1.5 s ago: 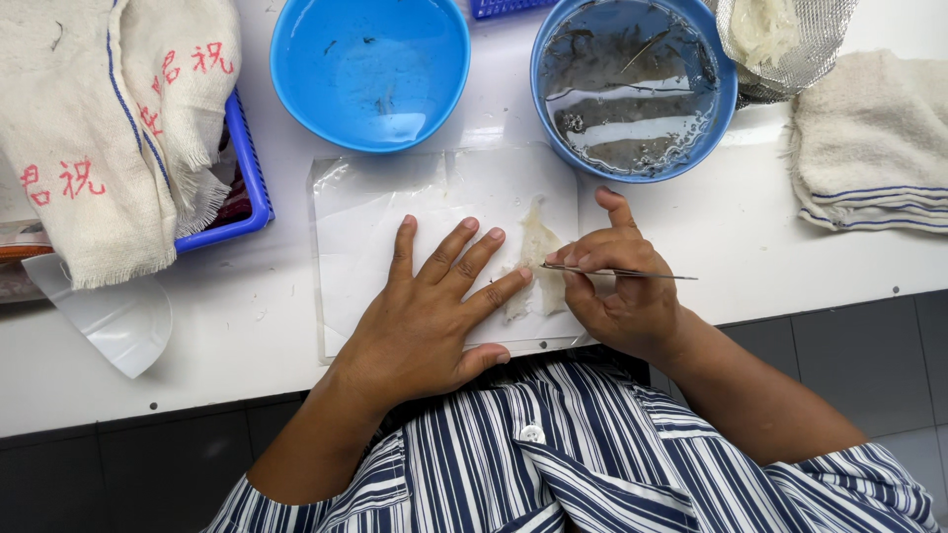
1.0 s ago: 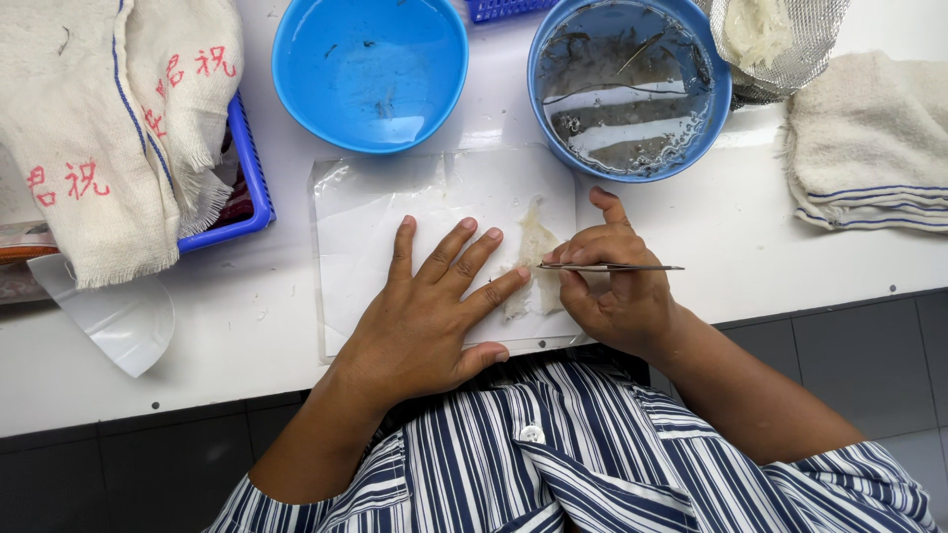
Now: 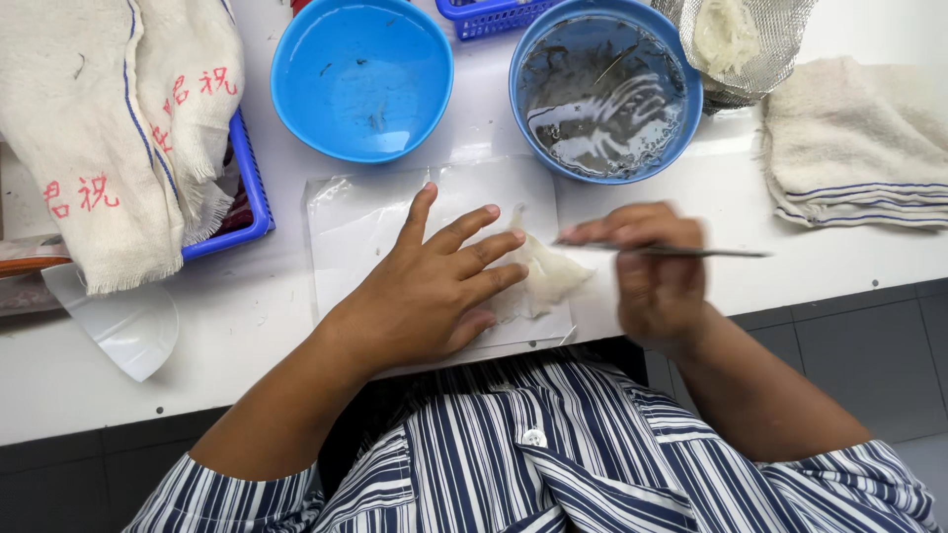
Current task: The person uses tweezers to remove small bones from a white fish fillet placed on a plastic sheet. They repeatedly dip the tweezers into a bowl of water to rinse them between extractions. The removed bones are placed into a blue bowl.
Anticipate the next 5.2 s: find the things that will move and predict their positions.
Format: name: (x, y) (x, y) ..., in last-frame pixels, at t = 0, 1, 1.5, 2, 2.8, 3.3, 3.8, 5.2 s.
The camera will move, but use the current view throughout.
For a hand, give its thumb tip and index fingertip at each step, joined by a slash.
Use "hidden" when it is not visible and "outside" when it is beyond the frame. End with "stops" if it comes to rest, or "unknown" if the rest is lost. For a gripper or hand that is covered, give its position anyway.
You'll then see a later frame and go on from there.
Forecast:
metal tweezers: (661, 250) (598, 269) (580, 273) (582, 273) (727, 153) (595, 266) (592, 285) (592, 283)
left hand: (492, 319)/(525, 270) (480, 302)/(509, 269) (481, 303)/(509, 268) (481, 302)/(509, 269) (501, 301)/(522, 259) (492, 300)/(517, 273) stops
right hand: (634, 250)/(623, 240) (553, 270)/(565, 259) (544, 274)/(549, 260) (547, 269)/(553, 264) (705, 144)/(693, 137) (555, 269)/(567, 256) (554, 285)/(562, 277) (553, 286)/(562, 275)

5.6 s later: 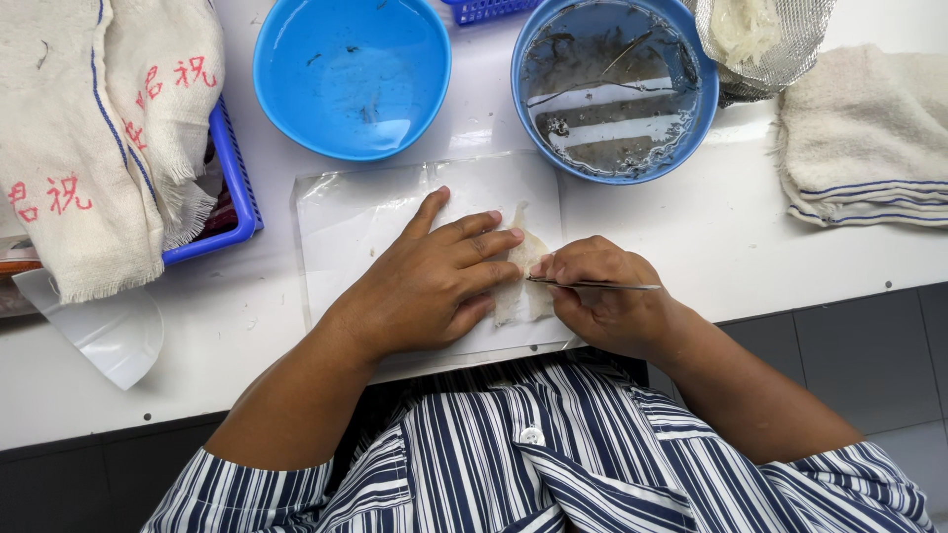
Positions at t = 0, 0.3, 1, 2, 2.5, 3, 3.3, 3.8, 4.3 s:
metal tweezers: (594, 284) (776, 246) (679, 268) (665, 269) (661, 272) (643, 311) (645, 312) (679, 317) (822, 168)
left hand: (491, 301)/(517, 273) (491, 292)/(519, 260) (542, 351)/(579, 284) (536, 347)/(572, 283) (536, 343)/(567, 282) (531, 343)/(564, 278) (533, 341)/(566, 277) (532, 341)/(567, 276) (489, 277)/(519, 232)
right hand: (554, 287)/(563, 275) (692, 226)/(748, 212) (618, 279)/(650, 265) (617, 273)/(639, 266) (612, 273)/(627, 270) (597, 308)/(613, 305) (599, 308)/(620, 307) (621, 312)/(644, 314) (777, 163)/(773, 153)

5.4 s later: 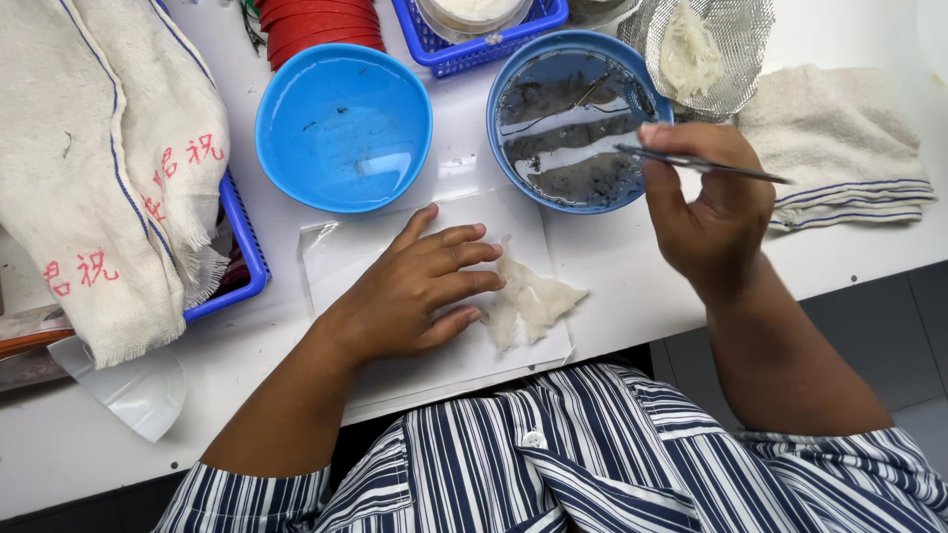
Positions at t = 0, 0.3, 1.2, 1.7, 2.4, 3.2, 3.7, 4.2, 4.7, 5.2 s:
metal tweezers: (702, 164) (600, 288) (734, 277) (578, 317) (567, 323) (647, 208) (569, 289) (569, 297) (656, 139) (704, 222)
left hand: (478, 313)/(501, 285) (494, 332)/(528, 296) (491, 313)/(520, 289) (471, 347)/(498, 333) (466, 344)/(500, 339) (469, 321)/(491, 313) (475, 326)/(507, 300) (474, 326)/(508, 302) (468, 342)/(507, 321) (448, 305)/(478, 293)
right hand: (645, 159)/(657, 147) (552, 298)/(566, 292) (673, 249)/(708, 242) (534, 324)/(544, 314) (529, 326)/(537, 319) (617, 191)/(613, 186) (531, 298)/(536, 284) (531, 299)/(534, 291) (621, 163)/(621, 151) (647, 224)/(642, 225)

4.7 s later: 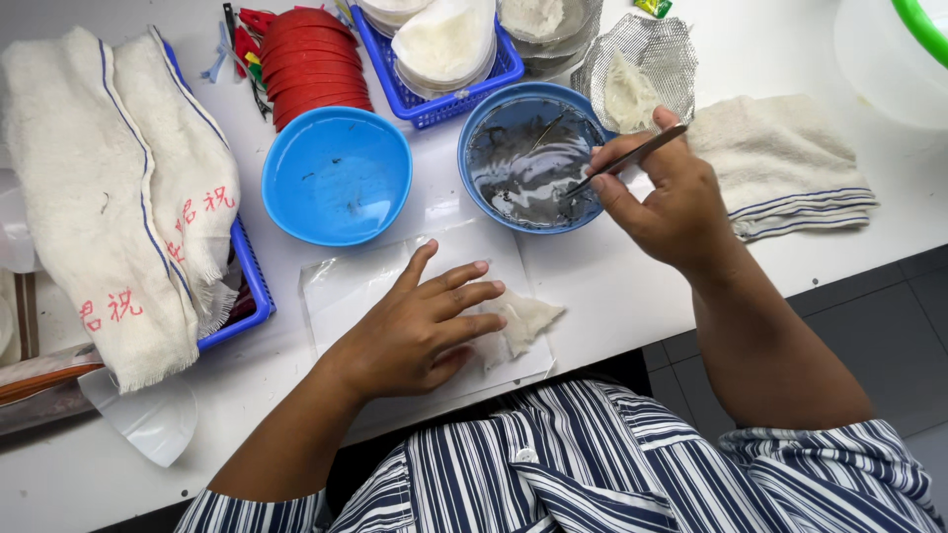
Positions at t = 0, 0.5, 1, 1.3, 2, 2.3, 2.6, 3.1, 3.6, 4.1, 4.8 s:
metal tweezers: (628, 158) (669, 225) (713, 266) (729, 256) (638, 295) (597, 283) (590, 297) (575, 302) stops
white fish fillet: (518, 321) (518, 321) (521, 312) (520, 306) (502, 320) (503, 309) stops
left hand: (467, 348)/(502, 325) (447, 310)/(474, 297) (479, 285)/(498, 272) (485, 299)/(502, 287) (516, 281)/(508, 272) (491, 296)/(502, 262) (500, 380)/(524, 326) (501, 392)/(527, 319) stops
right hand: (599, 180)/(599, 169) (620, 229)/(614, 229) (666, 271)/(659, 260) (693, 266)/(677, 254) (619, 289)/(601, 287) (563, 289)/(566, 283) (547, 310)/(563, 298) (535, 317)/(551, 307) (535, 317)/(547, 308) (545, 312)/(556, 305) (536, 314)/(549, 306)

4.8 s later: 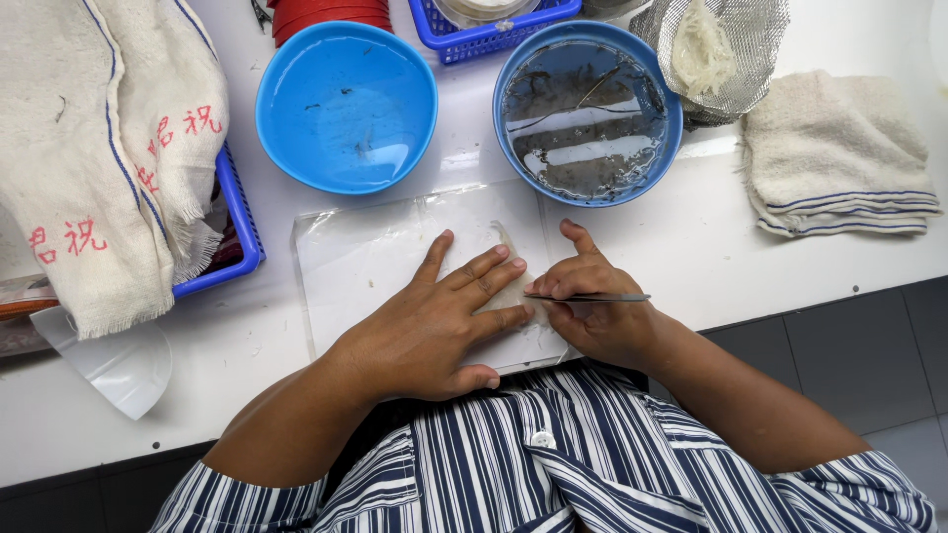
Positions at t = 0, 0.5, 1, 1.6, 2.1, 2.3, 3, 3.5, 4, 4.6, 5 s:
metal tweezers: (588, 298) (595, 295) (602, 292) (601, 291) (612, 291) (594, 295) (745, 273) (587, 286) (577, 298) (575, 302) (582, 305)
left hand: (495, 385)/(531, 308) (496, 383)/(530, 309) (497, 384)/(530, 311) (497, 374)/(529, 309) (502, 336)/(524, 288) (502, 336)/(526, 288) (497, 313)/(521, 278) (489, 337)/(516, 291) stops
right hand: (543, 302)/(559, 297) (554, 301)/(566, 296) (558, 295)/(571, 292) (558, 299)/(571, 295) (563, 300)/(583, 297) (553, 306)/(565, 297) (667, 247)/(701, 238) (550, 293)/(558, 281) (545, 299)/(549, 289) (543, 298)/(550, 292) (547, 301)/(555, 294)

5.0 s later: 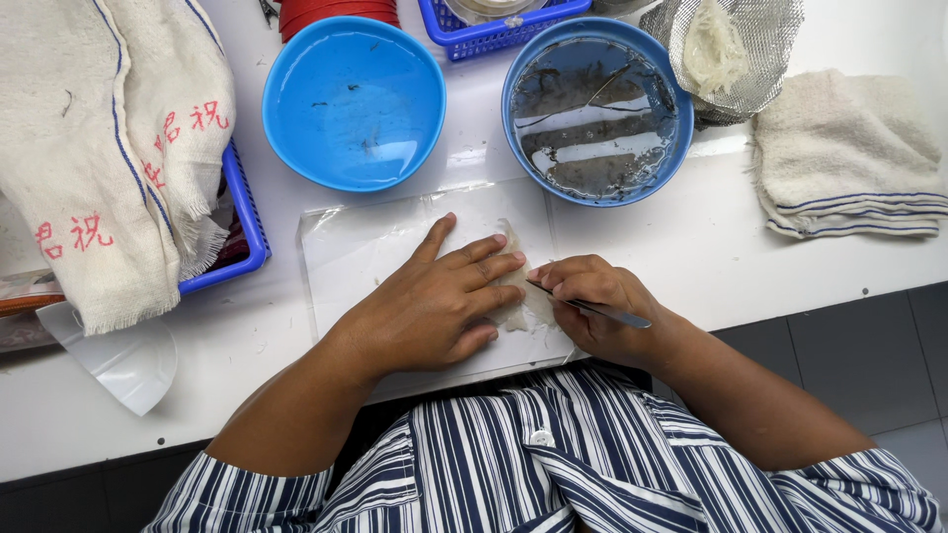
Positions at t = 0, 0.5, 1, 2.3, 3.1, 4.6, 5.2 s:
metal tweezers: (590, 305) (581, 303) (581, 299) (581, 297) (598, 259) (600, 256) (708, 175)
right hand: (554, 300)/(563, 293) (549, 299)/(554, 293) (549, 297)/(554, 286) (544, 293)/(552, 286) (558, 272)/(569, 254) (561, 266)/(576, 249) (680, 178)/(669, 174)

